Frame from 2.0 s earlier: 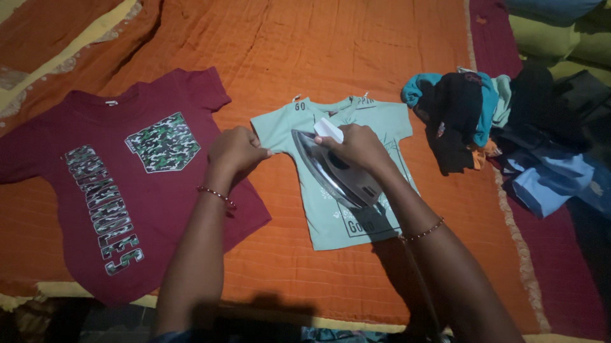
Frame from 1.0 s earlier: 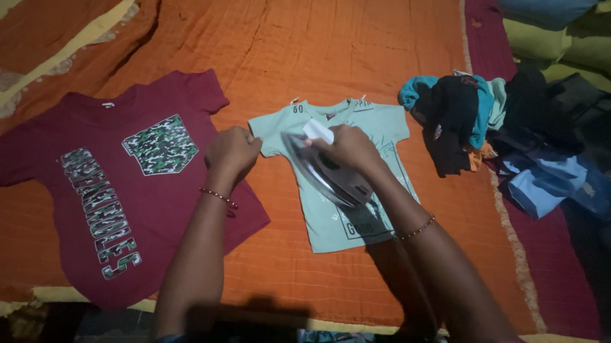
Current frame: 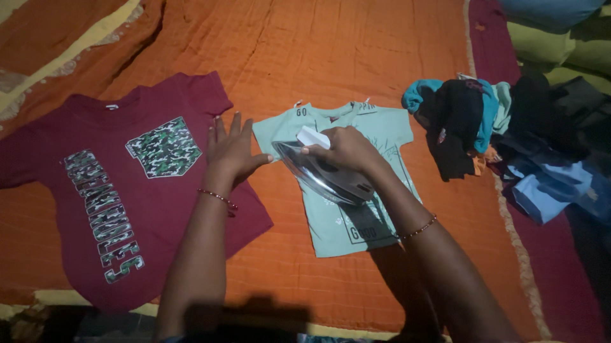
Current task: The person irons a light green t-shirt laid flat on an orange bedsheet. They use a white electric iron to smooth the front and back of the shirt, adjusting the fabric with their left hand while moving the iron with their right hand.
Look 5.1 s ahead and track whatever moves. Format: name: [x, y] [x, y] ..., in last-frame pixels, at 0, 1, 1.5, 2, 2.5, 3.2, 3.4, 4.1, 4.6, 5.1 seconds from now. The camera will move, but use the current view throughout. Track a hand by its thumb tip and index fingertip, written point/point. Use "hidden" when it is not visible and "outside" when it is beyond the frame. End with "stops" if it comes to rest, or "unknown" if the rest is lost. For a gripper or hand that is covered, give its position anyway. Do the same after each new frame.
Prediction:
white electric iron: [327, 171] [313, 162] [309, 150] [305, 164] [300, 158] [315, 154] [321, 153] [343, 179] [324, 151] [323, 155]
left hand: [273, 161]/[249, 119] [245, 123]/[243, 121] [244, 124]/[242, 123] [242, 123]/[243, 123] [242, 123]/[242, 123] [241, 124]/[241, 123] [241, 124]/[241, 123] [299, 149]/[286, 120] [293, 147]/[280, 120] [289, 147]/[275, 119]
right hand: [304, 152]/[320, 147] [289, 138]/[308, 136] [290, 113]/[314, 121] [278, 146]/[302, 142] [274, 130]/[300, 130] [295, 118]/[319, 126] [304, 118]/[327, 126] [327, 143]/[348, 152] [307, 116]/[331, 125] [301, 126]/[325, 131]

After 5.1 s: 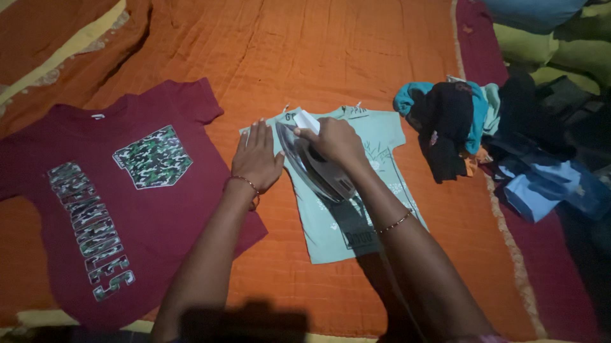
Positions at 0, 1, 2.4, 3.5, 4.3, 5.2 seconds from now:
white electric iron: [316, 160] [358, 177] [376, 168] [384, 175] [367, 220] [365, 235]
left hand: [282, 152]/[267, 125] [315, 165]/[305, 135] [315, 171]/[302, 141] [316, 170]/[305, 141] [292, 169]/[277, 175] [296, 178]/[288, 178]
right hand: [294, 131]/[318, 136] [342, 140]/[364, 149] [365, 129]/[388, 143] [371, 139]/[389, 151] [350, 208]/[360, 192] [355, 237]/[359, 216]

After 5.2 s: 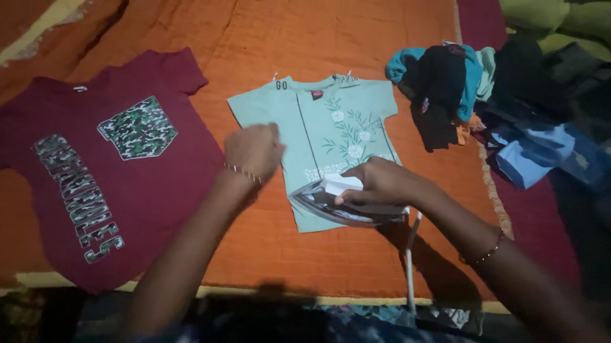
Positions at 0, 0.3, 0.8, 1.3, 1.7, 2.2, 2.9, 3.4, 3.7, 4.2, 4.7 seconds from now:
white electric iron: [350, 201] [359, 188] [356, 194] [348, 199] [333, 165] [344, 204] [406, 217] [426, 202] [395, 169] [378, 133] [385, 148]
left hand: [281, 146]/[273, 146] [302, 236]/[297, 226] [301, 229]/[297, 228] [301, 237]/[297, 234] [301, 241]/[298, 237] [305, 241]/[298, 238] [343, 202]/[331, 171] [349, 217]/[348, 183] [349, 217]/[348, 183] [351, 217]/[350, 183] [338, 134]/[325, 106]
right hand: [339, 202]/[345, 184] [339, 175]/[353, 164] [335, 183]/[344, 163] [337, 199]/[339, 176] [310, 155]/[323, 144] [326, 207]/[336, 198] [385, 207]/[395, 199] [405, 179]/[419, 181] [373, 143]/[392, 149] [361, 101]/[381, 110] [367, 114]/[386, 123]

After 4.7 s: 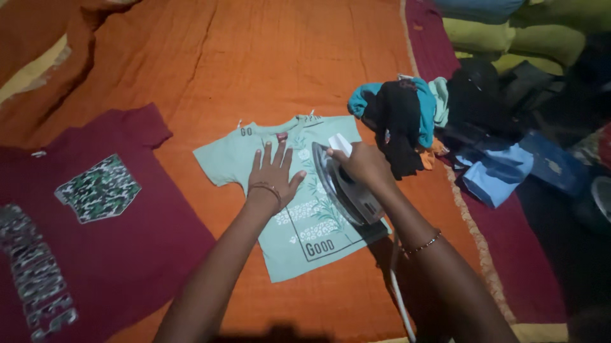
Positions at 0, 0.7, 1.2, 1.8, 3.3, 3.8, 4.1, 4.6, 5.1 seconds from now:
white electric iron: [347, 184] [322, 152] [367, 171] [360, 143] [427, 224] stops
light green t-shirt: [304, 193] [304, 193] [304, 193] [304, 193] [302, 187] [296, 183] [243, 182] [290, 173] [307, 187]
left hand: [304, 172]/[289, 146] [303, 171]/[288, 147] [320, 185]/[312, 160] [326, 197]/[321, 169] [213, 153]/[201, 152] [201, 127]/[205, 127] [111, 93]/[133, 91] [340, 66]/[327, 64] [364, 163]/[356, 147]
right hand: [329, 150]/[351, 156] [306, 117]/[330, 127] [357, 137]/[380, 146] [352, 108]/[373, 118] [270, 268]/[291, 255] [279, 240]/[286, 239] [237, 241]/[244, 238] [338, 222]/[336, 224] [360, 244]/[364, 228]

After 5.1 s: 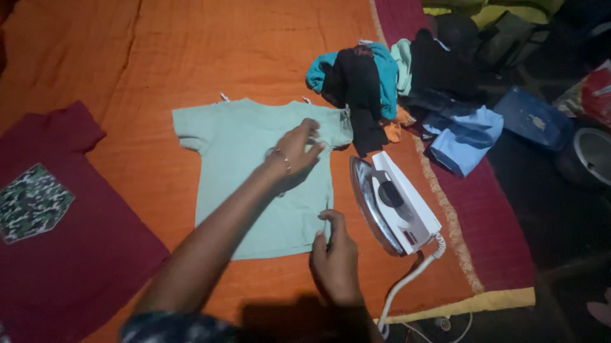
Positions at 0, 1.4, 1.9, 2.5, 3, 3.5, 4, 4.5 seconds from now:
white electric iron: [392, 203] [343, 190] [259, 174] [244, 219] [263, 255] [272, 246] [254, 245] [246, 213]
left hand: [322, 145]/[314, 128] [192, 150]/[179, 156] [187, 154]/[184, 172] [180, 156]/[185, 162] [201, 161]/[192, 165] [200, 202]/[190, 211] [202, 257]/[195, 264] [204, 259]/[196, 265]
right hand: [321, 233]/[325, 216] [336, 169]/[355, 163] [233, 159]/[262, 148] [221, 219]/[240, 197] [244, 267]/[260, 230] [251, 248]/[272, 222] [231, 248]/[250, 216] [215, 203]/[240, 179]

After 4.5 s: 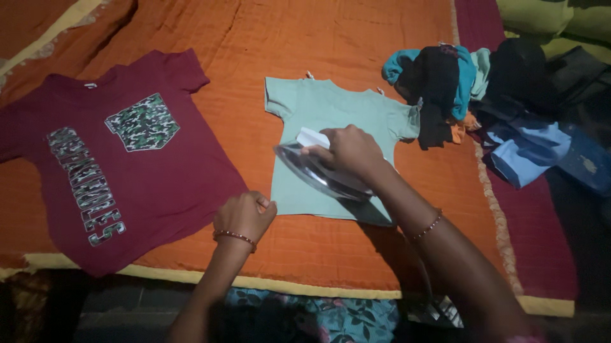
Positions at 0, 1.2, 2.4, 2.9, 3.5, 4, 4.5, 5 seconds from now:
white electric iron: [325, 169] [395, 201] [391, 206] [428, 178] [367, 140] [362, 135] [356, 156] [341, 146]
left hand: [274, 204]/[265, 209] [275, 205]/[265, 200] [333, 160]/[330, 132] [353, 217]/[350, 217] [352, 225]/[346, 225] [359, 210]/[352, 207] [274, 102]/[267, 103] [268, 101]/[260, 99]
right hand: [302, 154]/[320, 141] [382, 192]/[390, 180] [375, 192]/[386, 182] [419, 151]/[429, 158] [349, 117]/[370, 114] [345, 117]/[358, 109] [341, 141]/[356, 131] [323, 131]/[339, 122]

